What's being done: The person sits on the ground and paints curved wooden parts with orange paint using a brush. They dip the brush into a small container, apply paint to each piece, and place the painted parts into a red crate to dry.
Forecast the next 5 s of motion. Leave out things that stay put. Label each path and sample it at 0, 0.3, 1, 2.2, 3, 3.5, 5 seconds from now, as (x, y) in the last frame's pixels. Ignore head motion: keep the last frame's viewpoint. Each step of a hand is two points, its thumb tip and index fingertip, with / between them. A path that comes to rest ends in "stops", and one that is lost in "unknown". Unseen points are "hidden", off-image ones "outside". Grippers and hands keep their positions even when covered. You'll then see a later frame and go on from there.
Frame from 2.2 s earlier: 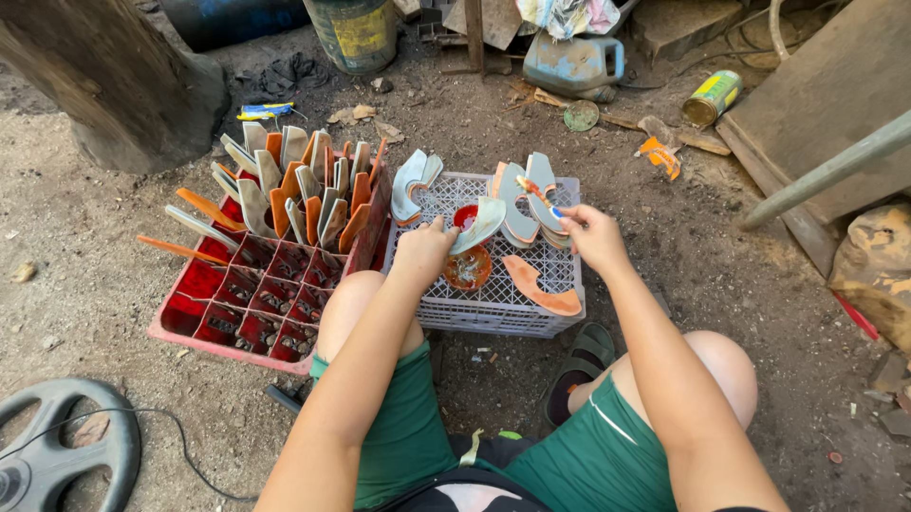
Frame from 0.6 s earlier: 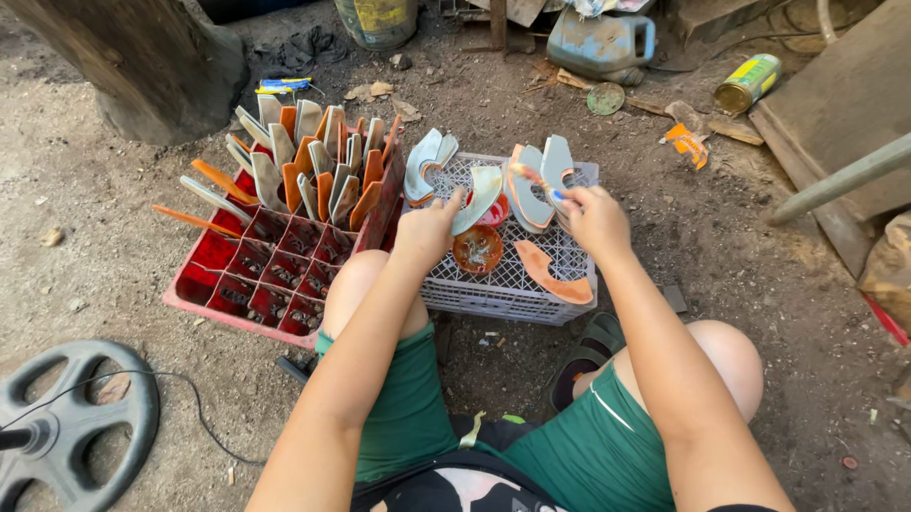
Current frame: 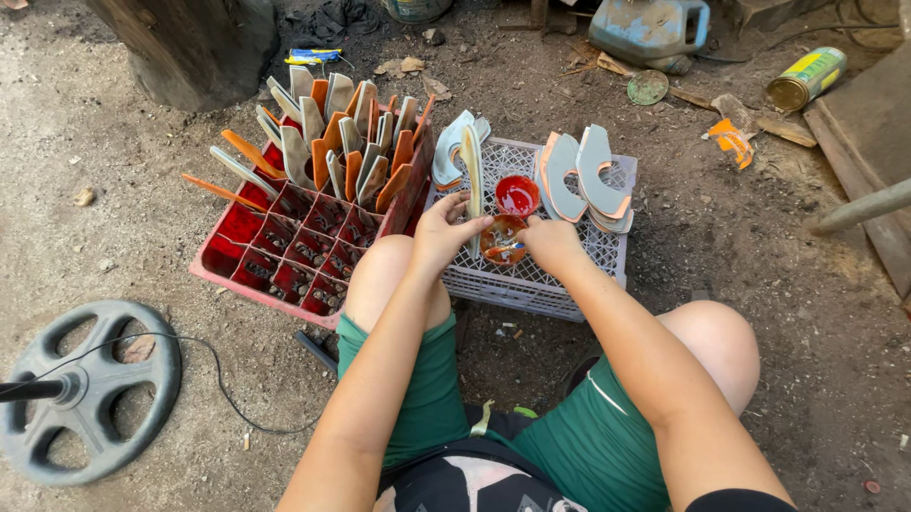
blue and white brush: (514, 239) (521, 236) (543, 187) (511, 193) (549, 164) (538, 165) (572, 154)
left hand: (489, 220)/(477, 194) (493, 226)/(480, 202) (465, 192)/(493, 189) (467, 194)/(492, 191) (473, 197)/(496, 191) (477, 202)/(499, 195) (466, 200)/(492, 193)
right hand: (536, 244)/(525, 242) (547, 233)/(537, 229) (562, 202)/(558, 187) (548, 209)/(540, 195) (561, 188)/(562, 176) (554, 193)/(553, 179) (581, 181)/(577, 170)

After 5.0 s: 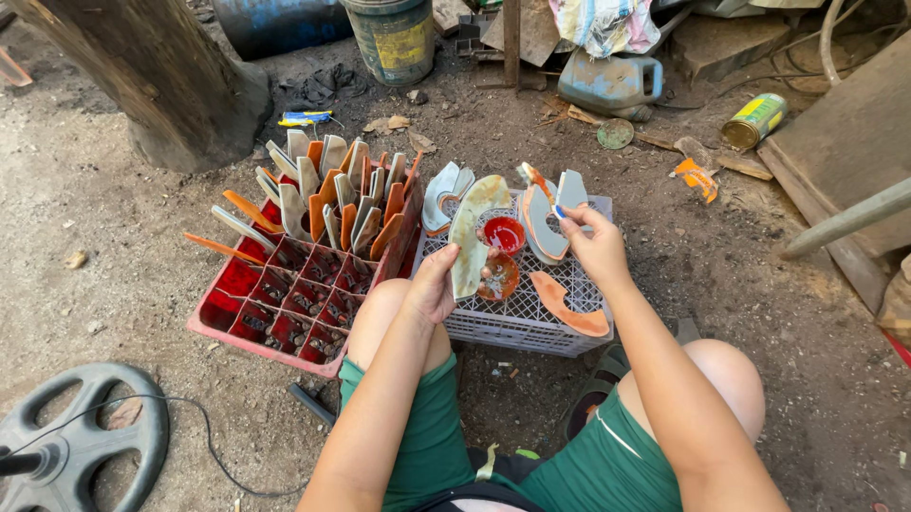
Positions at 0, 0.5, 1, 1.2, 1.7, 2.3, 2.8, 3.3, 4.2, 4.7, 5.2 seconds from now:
blue and white brush: (549, 198) (540, 219) (534, 223) (552, 218) (531, 222) (509, 264) (487, 270) (459, 278) stops
gray curved piece: (468, 232) (467, 236) (475, 240) (475, 241) (479, 245) (466, 234) (450, 233) (388, 234) (177, 290) (175, 258) (248, 234)
left hand: (454, 244)/(478, 236) (448, 246)/(477, 239) (458, 249)/(486, 244) (458, 245)/(486, 242) (465, 251)/(489, 249) (459, 250)/(477, 240) (445, 259)/(470, 230) (410, 248)/(411, 220) (188, 303)/(193, 275) (258, 312)/(269, 285) (257, 340)/(253, 319)
right hand: (559, 222)/(555, 212) (561, 235)/(556, 223) (560, 236)/(555, 224) (576, 226)/(567, 215) (552, 237)/(549, 223) (529, 260)/(547, 275) (511, 269)/(530, 269) (484, 240)/(476, 236) (189, 270)/(195, 251) (179, 222)/(191, 214) (242, 206)/(259, 201)

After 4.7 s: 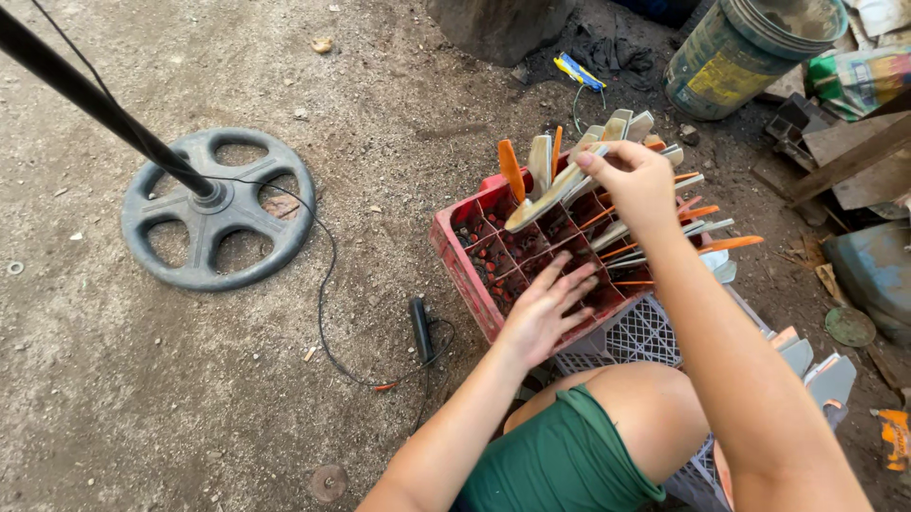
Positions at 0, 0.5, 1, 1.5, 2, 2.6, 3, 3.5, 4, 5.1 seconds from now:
gray curved piece: (555, 189) (580, 196) (577, 191) (574, 188) (572, 184) (569, 185) (564, 192) (552, 193) (553, 204) (553, 204)
orange curved piece: (723, 472) (723, 472) (723, 472) (723, 472) (723, 472) (723, 472) (723, 472) (723, 472) (723, 472) (688, 472)
left hand: (562, 282)/(566, 255) (519, 290)/(516, 263) (523, 293)/(520, 267) (524, 295)/(519, 271) (525, 297)/(521, 272) (527, 300)/(523, 274) (545, 257)/(541, 223) (547, 215)/(547, 189) (604, 248)/(610, 210) (703, 465)/(708, 476)
right hand: (583, 159)/(586, 156) (597, 167)/(603, 169) (599, 156)/(597, 163) (584, 167)/(592, 172) (550, 188)/(583, 184) (558, 183)/(581, 185) (558, 190)/(592, 174) (569, 178)/(578, 176) (748, 209)/(755, 203) (699, 504)/(701, 486)

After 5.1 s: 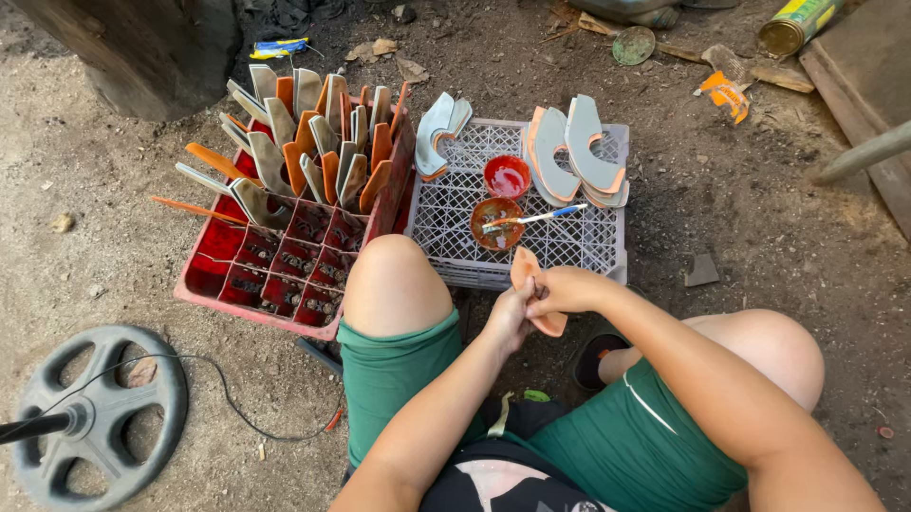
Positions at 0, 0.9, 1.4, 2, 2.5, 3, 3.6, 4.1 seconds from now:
blue and white brush: (535, 218) (509, 226) (503, 212) (483, 223) (509, 220) (542, 191) (518, 169) (489, 205)
orange curved piece: (534, 289) (459, 245) (461, 243) (458, 242) (457, 243) (452, 221) (455, 180) (462, 185)
left hand: (528, 278)/(543, 280) (464, 247)/(471, 240) (468, 247)/(475, 241) (467, 247)/(473, 237) (464, 244)/(473, 241) (448, 217)/(457, 221) (445, 187)/(458, 195) (447, 183)/(462, 198)
right hand: (534, 312)/(536, 295) (521, 234)/(532, 230) (525, 219)/(522, 210) (506, 237)/(503, 229) (523, 231)/(527, 223) (560, 216)/(558, 200) (526, 186)/(528, 177) (506, 211)/(511, 202)

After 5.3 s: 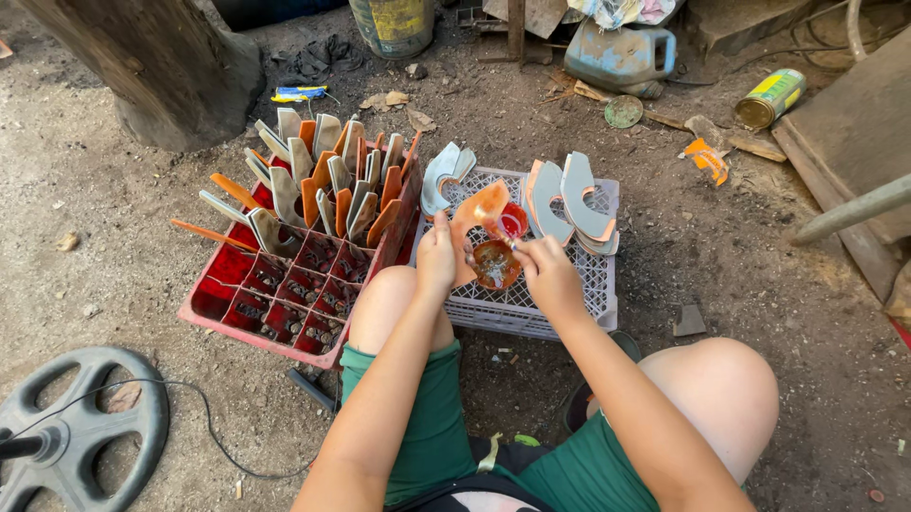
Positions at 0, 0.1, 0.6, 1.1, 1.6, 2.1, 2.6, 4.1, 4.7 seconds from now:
blue and white brush: (507, 236) (520, 232) (556, 234) (534, 237) (506, 255) (496, 274) (516, 233) (573, 194) (512, 267)
orange curved piece: (470, 222) (473, 224) (496, 235) (462, 221) (466, 220) (463, 220) (470, 220) (467, 225) (488, 216)
left hand: (441, 214)/(468, 235) (442, 215)/(468, 238) (470, 227)/(489, 244) (438, 219)/(459, 235) (441, 222)/(463, 228) (441, 223)/(461, 235) (444, 221)/(464, 228) (444, 227)/(459, 227) (463, 239)/(476, 234)
right hand: (523, 250)/(526, 244) (532, 249)/(535, 243) (567, 251)/(569, 244) (556, 252)/(558, 247) (526, 270)/(525, 261) (518, 280)/(517, 278) (541, 242)/(542, 233) (580, 212)/(582, 206) (537, 265)/(536, 267)

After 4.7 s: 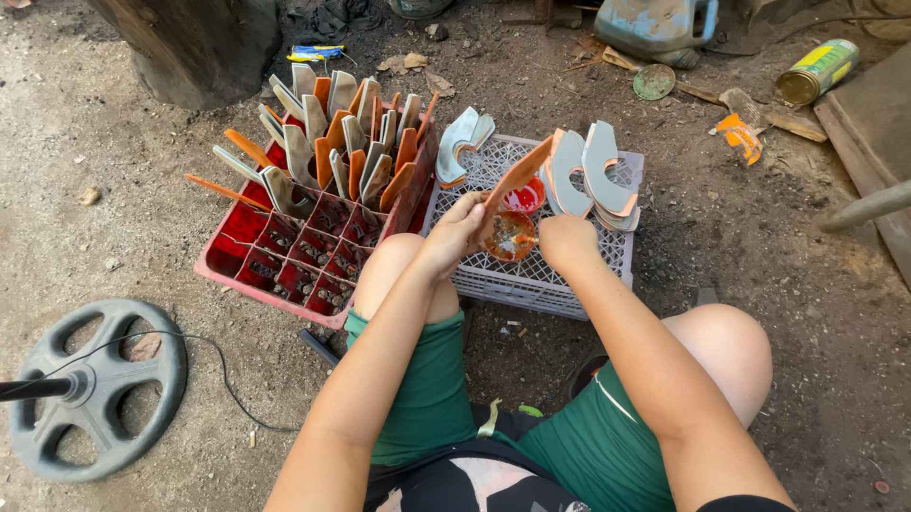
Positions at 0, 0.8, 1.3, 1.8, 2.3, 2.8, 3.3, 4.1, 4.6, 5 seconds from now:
blue and white brush: (530, 239) (527, 234) (534, 214) (534, 194) (550, 178) (526, 204) (537, 187) (549, 177) (589, 163) (578, 168)
orange curved piece: (510, 183) (506, 187) (502, 175) (495, 166) (504, 181) (508, 179) (513, 180) (508, 168) (513, 179) (513, 184)
left hand: (482, 206)/(495, 201) (496, 227)/(497, 211) (496, 221)/(487, 199) (479, 210)/(477, 187) (482, 218)/(483, 203) (481, 216)/(488, 199) (485, 219)/(491, 200) (482, 210)/(487, 186) (489, 220)/(496, 198) (483, 221)/(489, 204)
right hand: (555, 239)/(554, 240) (537, 236)/(540, 232) (551, 222)/(552, 222) (555, 200)/(554, 190) (554, 197)/(558, 192) (548, 208)/(551, 201) (549, 201)/(550, 195) (554, 199)/(556, 194) (597, 182)/(601, 175) (582, 184)/(582, 179)

